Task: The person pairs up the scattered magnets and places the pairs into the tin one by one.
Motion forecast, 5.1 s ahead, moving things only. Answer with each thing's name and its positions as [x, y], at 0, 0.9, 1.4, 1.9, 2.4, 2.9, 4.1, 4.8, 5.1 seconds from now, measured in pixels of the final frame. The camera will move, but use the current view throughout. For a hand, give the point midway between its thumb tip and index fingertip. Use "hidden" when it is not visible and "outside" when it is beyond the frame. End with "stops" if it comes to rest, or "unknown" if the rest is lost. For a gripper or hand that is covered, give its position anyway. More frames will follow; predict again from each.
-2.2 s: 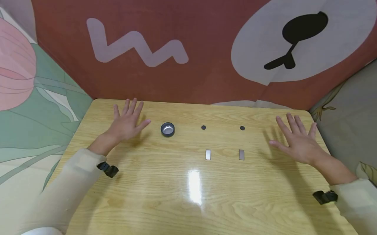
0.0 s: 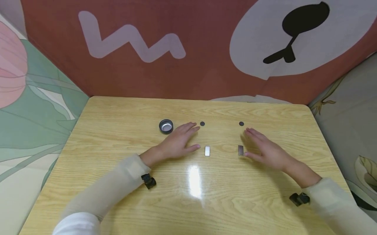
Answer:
left hand: [201, 136] [208, 148] [209, 151] [209, 152] [209, 152] [209, 152] [211, 151] [214, 149] [214, 149]
right hand: [246, 143] [244, 150] [243, 152] [243, 152] [243, 152] [243, 152] [242, 152] [239, 151] [236, 151]

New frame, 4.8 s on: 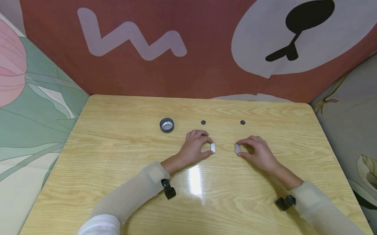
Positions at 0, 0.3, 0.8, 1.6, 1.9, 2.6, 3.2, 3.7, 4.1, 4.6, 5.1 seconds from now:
silver rectangular magnet: [213, 148] [214, 148] [215, 147] [217, 147] [219, 147] stops
silver rectangular magnet: [237, 148] [236, 149] [233, 147] [228, 147] stops
left hand: [215, 148] [216, 148] [217, 148] [219, 147] [221, 147] [222, 147] [223, 147] [223, 145] [220, 141] [215, 136] [207, 129]
right hand: [240, 150] [238, 149] [234, 148] [230, 148] [229, 148] [228, 148] stops

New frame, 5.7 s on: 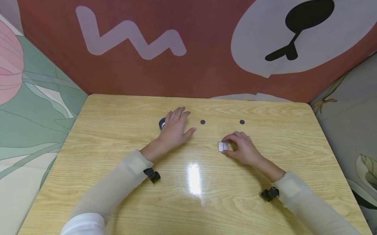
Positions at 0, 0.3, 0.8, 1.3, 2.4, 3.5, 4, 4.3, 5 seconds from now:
left hand: [193, 121] [185, 116] [174, 112] [169, 114] [170, 117] unknown

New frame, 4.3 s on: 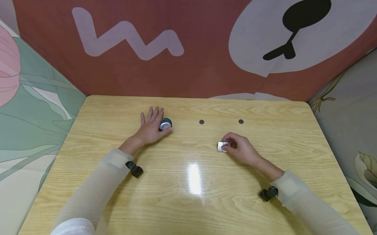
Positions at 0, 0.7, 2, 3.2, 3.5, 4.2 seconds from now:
silver rectangular magnet: [220, 147] [220, 146] [217, 137] [206, 125] [203, 123] [195, 120]
silver rectangular magnet: [225, 147] [225, 146] [222, 137] [211, 126] [209, 124] [200, 121]
right hand: [224, 146] [224, 143] [221, 133] [210, 121] [207, 119] [199, 115]

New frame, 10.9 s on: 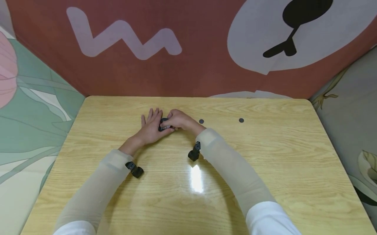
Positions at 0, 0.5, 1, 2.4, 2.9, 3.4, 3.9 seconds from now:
left hand: [169, 119] [169, 120] [169, 120] [164, 110] [172, 112] [184, 114] [196, 116]
right hand: [167, 125] [165, 122] [167, 120] [180, 111] [192, 114] [203, 115] [212, 117]

